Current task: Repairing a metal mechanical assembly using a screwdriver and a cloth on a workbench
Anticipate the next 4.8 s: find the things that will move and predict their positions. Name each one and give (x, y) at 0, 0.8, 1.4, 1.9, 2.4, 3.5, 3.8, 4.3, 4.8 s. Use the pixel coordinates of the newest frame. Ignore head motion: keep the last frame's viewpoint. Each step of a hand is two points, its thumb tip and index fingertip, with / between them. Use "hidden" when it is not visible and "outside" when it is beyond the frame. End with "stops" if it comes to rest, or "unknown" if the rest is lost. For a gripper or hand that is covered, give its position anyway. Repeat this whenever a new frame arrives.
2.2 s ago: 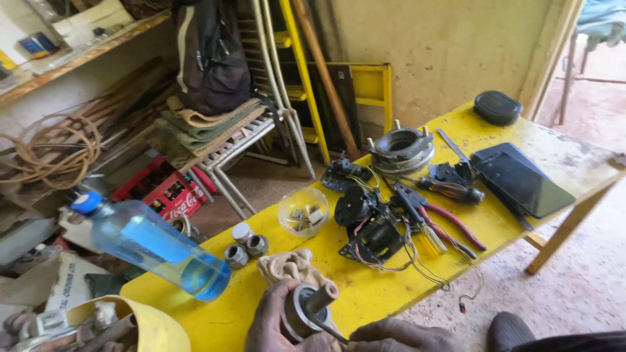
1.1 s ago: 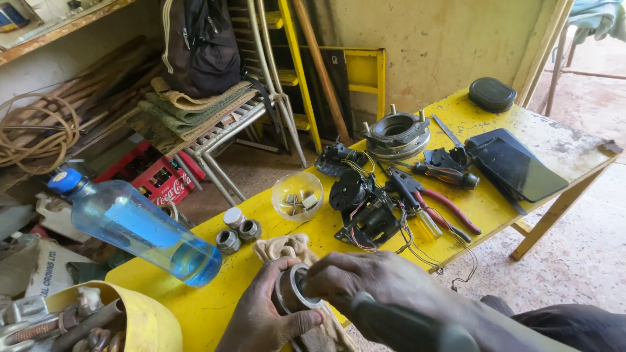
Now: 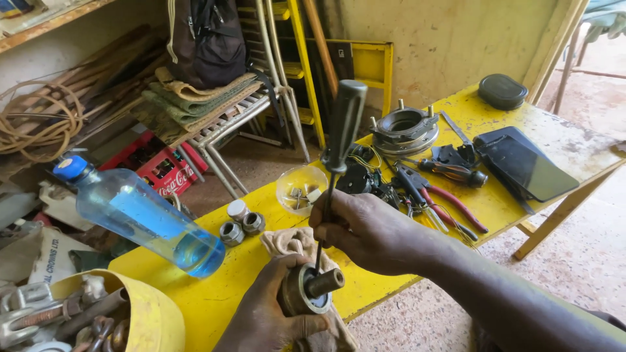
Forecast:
long flat screwdriver with dark green handle: (334, 171) (387, 211) (417, 272) (412, 334) (356, 325) (408, 345) (349, 332) (380, 327) (415, 321)
right hand: (319, 231)/(319, 230) (358, 244)/(360, 249) (373, 283)/(372, 283) (366, 315)/(375, 322) (356, 332)/(368, 345) (369, 316)/(356, 318) (351, 322)/(349, 331) unknown

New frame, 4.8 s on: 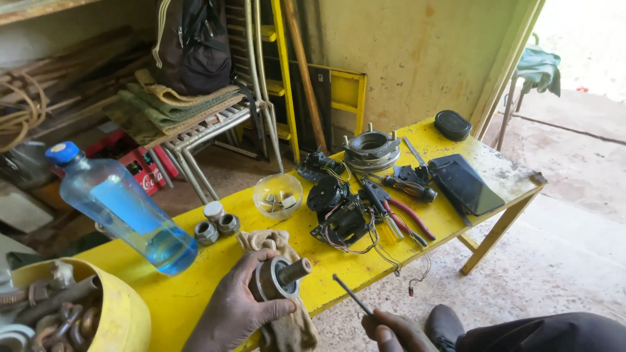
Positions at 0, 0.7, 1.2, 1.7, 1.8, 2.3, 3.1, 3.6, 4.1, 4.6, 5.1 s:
long flat screwdriver with dark green handle: (374, 317) (387, 326) (414, 326) (424, 331) (423, 329) (409, 339) (425, 331) (427, 338) (435, 334) (445, 339) outside
right hand: (377, 331)/(373, 315) (390, 325)/(376, 317) (401, 304)/(391, 326) (413, 308)/(395, 316) (412, 311)/(394, 311) (401, 332)/(389, 317) (406, 305)/(396, 306) (397, 314)/(394, 320) (398, 317)/(396, 310) (403, 314)/(399, 309) (389, 318)/(387, 314)

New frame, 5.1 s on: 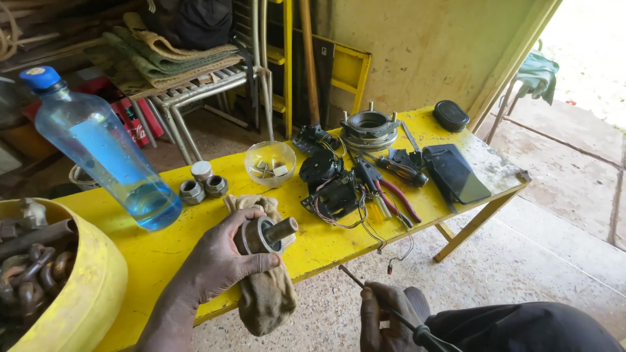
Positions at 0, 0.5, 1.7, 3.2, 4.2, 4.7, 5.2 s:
cylindrical metal bearing assembly with shaft: (264, 236) (262, 235) (261, 256) (259, 257) (263, 251) stops
long flat screwdriver with dark green handle: (409, 326) (422, 314) (383, 249) (346, 285) (308, 310) (293, 308) (283, 304)
left hand: (277, 258)/(267, 217) (275, 259)/(266, 217) (270, 288)/(271, 235) (265, 291)/(266, 235) (280, 276)/(265, 224) stops
right hand: (369, 291)/(367, 287) (369, 281)/(366, 281) (332, 249)/(315, 255) (323, 271)/(308, 278) (294, 303)/(287, 292) (291, 308)/(280, 313) (276, 325)/(279, 306)

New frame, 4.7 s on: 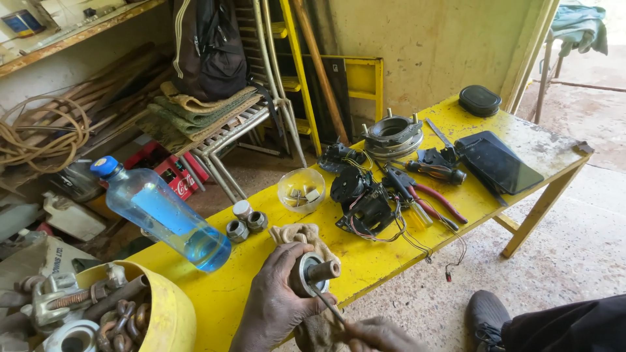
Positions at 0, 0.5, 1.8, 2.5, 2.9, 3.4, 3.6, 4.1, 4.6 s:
long flat screwdriver with dark green handle: (350, 329) (339, 326) (326, 316) (340, 305) (340, 293) (307, 176) (334, 173) (390, 219) (417, 267)
left hand: (337, 300)/(312, 250) (333, 298)/(311, 251) (330, 291)/(308, 248) (327, 293)/(310, 244) (335, 290)/(310, 244) (339, 301)/(314, 256) (339, 301)/(316, 250) (339, 303)/(313, 246) (335, 296)/(309, 245)
right hand: (348, 329)/(338, 335) (336, 348)/(334, 329) (330, 326)/(325, 316) (329, 310)/(327, 287) (310, 287)/(308, 277) (302, 220)/(319, 234) (319, 212)/(331, 232) (363, 231)/(361, 250) (376, 261)/(363, 271)

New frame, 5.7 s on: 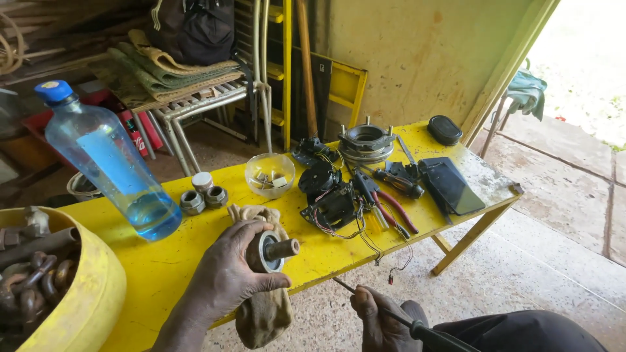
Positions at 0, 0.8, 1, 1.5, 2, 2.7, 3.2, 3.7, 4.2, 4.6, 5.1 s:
cylindrical metal bearing assembly with shaft: (270, 251) (271, 250) (271, 250) (270, 252) (269, 255) (265, 259) (249, 259) (211, 275) (232, 280) (227, 285) (230, 276)
long flat screwdriver with dark green handle: (411, 327) (441, 314) (438, 314) (460, 319) (427, 313) (359, 275) (356, 283) (287, 271) (310, 262) (271, 264) (273, 275)
beige cloth rag: (263, 301) (263, 301) (263, 301) (263, 301) (263, 301) (263, 301) (263, 301) (261, 259) (275, 267) (261, 240) (270, 234)
left hand: (290, 281)/(271, 228) (289, 281)/(271, 228) (289, 281)/(271, 228) (288, 281)/(271, 228) (278, 289)/(271, 234) (279, 288)/(268, 235) (271, 284)/(245, 234) (239, 296)/(201, 250) (242, 295)/(224, 253) (253, 301)/(230, 247) (254, 293)/(235, 256)
right hand: (363, 293)/(360, 286) (384, 284)/(384, 292) (380, 282)/(382, 289) (395, 276)/(393, 271) (366, 289)/(365, 278) (373, 307)/(357, 278) (343, 291)/(341, 294) (281, 284)/(274, 287) (291, 263)/(292, 270) (256, 277)/(245, 272) (264, 278)/(255, 236)

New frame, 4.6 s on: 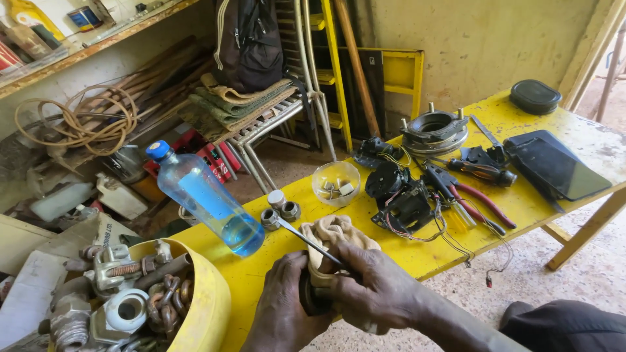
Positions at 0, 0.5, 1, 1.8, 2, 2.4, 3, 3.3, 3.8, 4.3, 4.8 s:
cylindrical metal bearing assembly with shaft: (313, 291) (315, 283) (316, 279) (321, 278) (321, 279) (321, 279) (318, 278) (319, 265) (317, 266) stops
long flat screwdriver with dark green handle: (350, 271) (355, 280) (366, 274) (443, 273) (433, 263) (418, 223) (412, 287) (429, 321) (392, 237) (373, 191) (455, 307)
beige cloth rag: (337, 249) (345, 242) (354, 278) (354, 277) (356, 276) (353, 275) (351, 279) (341, 276) (334, 309) (337, 287) (350, 277)
left hand: (340, 306)/(311, 256) (339, 299)/(316, 263) (334, 299)/(327, 248) (331, 300)/(332, 266) (332, 302)/(332, 267) (335, 303)/(333, 248) (325, 306)/(321, 253) (321, 288)/(312, 244) (325, 269)/(314, 248) (336, 283)/(314, 252) (325, 284)/(303, 246)
right hand: (338, 284)/(327, 279) (346, 285)/(332, 243) (346, 249)/(328, 247) (409, 273)/(405, 273) (392, 267)/(382, 266) (367, 264)/(369, 264) (365, 288)/(362, 288) (357, 297)/(362, 297) (335, 251)/(341, 262) (323, 242)/(339, 244) (381, 300)/(379, 303)

